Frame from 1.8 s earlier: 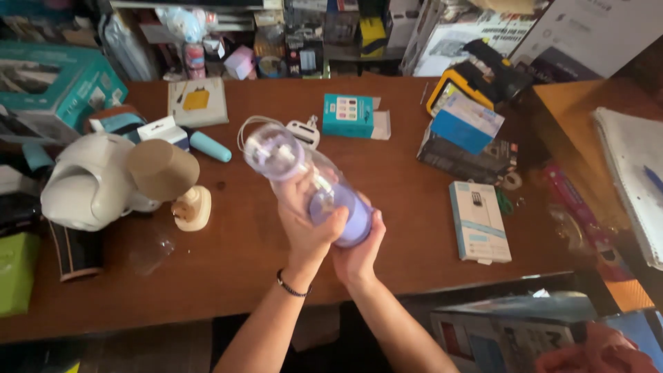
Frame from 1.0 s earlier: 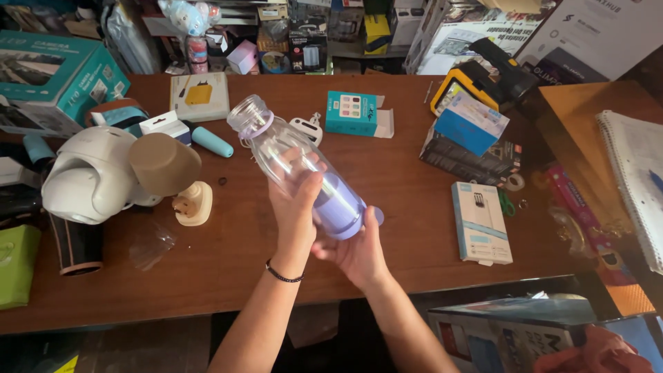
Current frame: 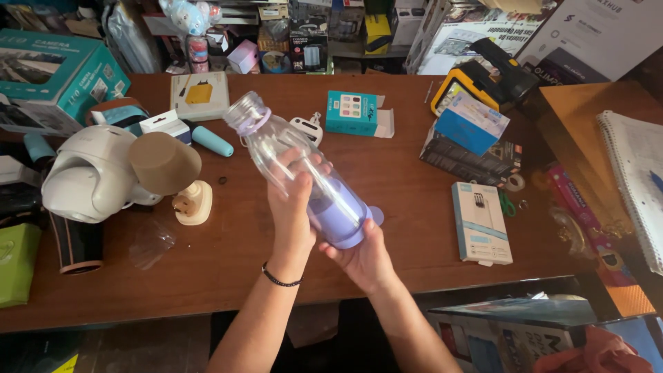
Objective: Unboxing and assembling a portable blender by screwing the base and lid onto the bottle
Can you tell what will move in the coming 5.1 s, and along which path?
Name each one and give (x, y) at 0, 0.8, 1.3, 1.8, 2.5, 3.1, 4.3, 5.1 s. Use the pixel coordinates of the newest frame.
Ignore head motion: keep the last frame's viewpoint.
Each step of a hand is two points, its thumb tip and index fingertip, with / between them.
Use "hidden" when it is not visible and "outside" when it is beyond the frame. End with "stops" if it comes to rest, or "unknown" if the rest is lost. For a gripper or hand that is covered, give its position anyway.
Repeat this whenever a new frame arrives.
clear plastic blender bottle: (295, 166) (263, 167) (301, 184) (297, 195) (295, 211) (320, 194) (277, 168) (277, 168)
purple blender base with blades: (340, 216) (364, 217) (365, 225) (357, 225) (390, 227) (394, 172) (339, 164) (330, 156)
left hand: (307, 169)/(294, 149) (232, 158)/(260, 143) (250, 158)/(305, 162) (247, 166)/(290, 166) (291, 194)/(281, 193) (332, 215)/(318, 176) (359, 187)/(331, 142) (346, 173)/(314, 143)
right hand: (373, 214)/(333, 215) (393, 237)/(349, 211) (340, 249)/(369, 211) (336, 243)/(367, 209) (383, 242)/(385, 204) (426, 168)/(379, 161) (368, 165)/(359, 147) (338, 180)/(352, 162)

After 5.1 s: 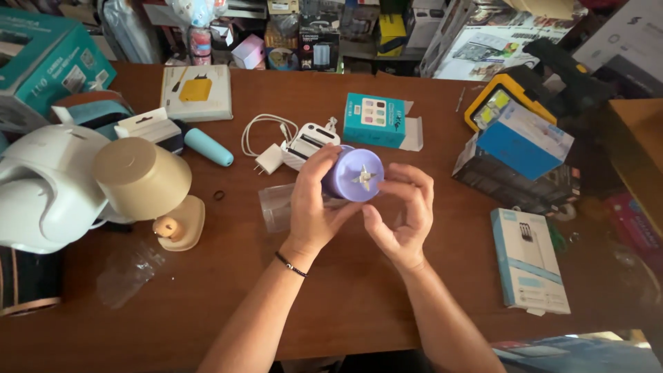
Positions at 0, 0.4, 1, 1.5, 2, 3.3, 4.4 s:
purple blender base with blades: (353, 174) (354, 173) (339, 164) (342, 170) (350, 172) (342, 171) (336, 186)
left hand: (372, 195)/(334, 156) (373, 194)/(336, 157) (362, 185)/(313, 143) (325, 152)/(324, 138) (336, 160)/(345, 161) (323, 154)/(337, 162) (361, 195)/(348, 166)
right hand: (363, 206)/(381, 182) (371, 224)/(383, 180) (371, 211)/(394, 165) (351, 201)/(366, 169) (363, 198)/(369, 160) (355, 203)/(363, 163) (365, 203)/(365, 191)

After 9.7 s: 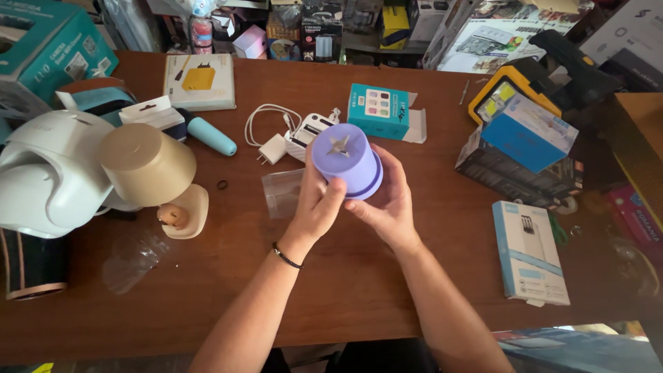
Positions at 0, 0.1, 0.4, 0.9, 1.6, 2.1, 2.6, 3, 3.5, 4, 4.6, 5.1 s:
clear plastic blender bottle: (291, 192) (291, 192) (291, 192) (318, 185) (316, 147) (272, 126) (278, 126) (293, 131) (301, 132) (288, 127) stops
purple blender base with blades: (347, 161) (349, 162) (356, 164) (428, 149) (447, 144) (395, 141) (355, 164) (354, 172) (354, 173) (348, 163) (348, 167) (347, 173)
left hand: (339, 182)/(329, 132) (333, 184)/(332, 132) (338, 196)/(339, 133) (345, 196)/(331, 146) (342, 165)/(310, 134) (235, 123)/(264, 113) (261, 139)/(265, 108) (280, 149)/(284, 113) (311, 162)/(288, 113) (288, 141)/(277, 111) (300, 146)/(283, 113) (298, 155)/(285, 106)
right hand: (347, 204)/(380, 146) (351, 201)/(377, 143) (358, 198)/(382, 142) (465, 157)/(401, 144) (482, 155)/(419, 141) (400, 176)/(436, 132) (348, 204)/(389, 155) (342, 213)/(387, 168) (406, 166)/(364, 154) (368, 193)/(371, 146) (401, 166)/(335, 176) (397, 174)/(334, 212)

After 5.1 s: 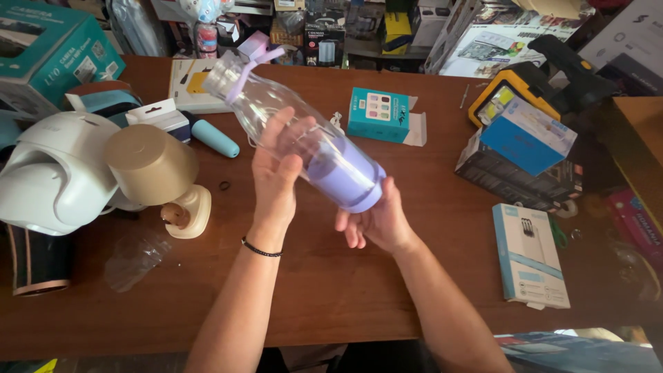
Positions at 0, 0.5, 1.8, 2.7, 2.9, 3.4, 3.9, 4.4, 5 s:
clear plastic blender bottle: (293, 130) (314, 129) (304, 125) (314, 135) (316, 134) (327, 154) (348, 156) (357, 153) (300, 135)
purple blender base with blades: (348, 175) (357, 183) (352, 168) (359, 173) (358, 175) (358, 185) (358, 186) (355, 188) (339, 179)
left hand: (299, 157)/(287, 109) (358, 194)/(323, 119) (358, 176)/(328, 137) (365, 180)/(336, 147) (371, 183)/(336, 147) (382, 204)/(342, 154) (380, 211)/(354, 161) (377, 217)/(358, 158) (341, 166)/(315, 143)
right hand: (397, 176)/(335, 214) (401, 166)/(340, 206) (404, 172)/(343, 190) (405, 181)/(381, 150) (406, 175)/(374, 151) (399, 172)/(360, 170) (388, 175)/(355, 181) (374, 178)/(344, 198) (395, 181)/(361, 159)

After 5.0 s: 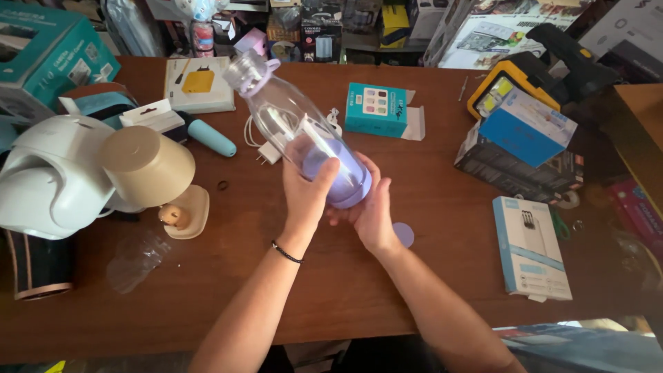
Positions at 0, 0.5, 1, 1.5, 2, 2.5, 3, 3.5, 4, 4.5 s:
clear plastic blender bottle: (297, 131) (329, 145) (331, 142) (312, 133) (332, 128) (340, 125) (342, 145) (355, 157) (381, 171) (388, 179)
purple blender base with blades: (338, 174) (358, 183) (355, 183) (342, 183) (336, 184) (343, 182) (341, 190) (348, 185) (351, 183) (358, 188)
small round purple lid: (402, 235) (402, 235) (402, 235) (402, 235) (402, 235) (402, 235) (402, 235) (401, 226) (439, 172) (435, 182)
left hand: (339, 161)/(313, 139) (381, 193)/(339, 148) (378, 192)/(339, 147) (331, 158)/(325, 142) (294, 154)/(325, 133) (318, 152)/(331, 135) (365, 186)/(338, 148) (369, 196)/(345, 156) (370, 197)/(351, 155) (375, 205)/(361, 161)
right hand: (394, 175)/(360, 154) (399, 163)/(358, 173) (394, 157)/(356, 181) (377, 160)/(356, 165) (325, 206)/(338, 168) (363, 167)/(345, 149) (384, 161)/(381, 151) (389, 236)/(392, 212) (432, 195)/(417, 156) (436, 199)/(410, 167)

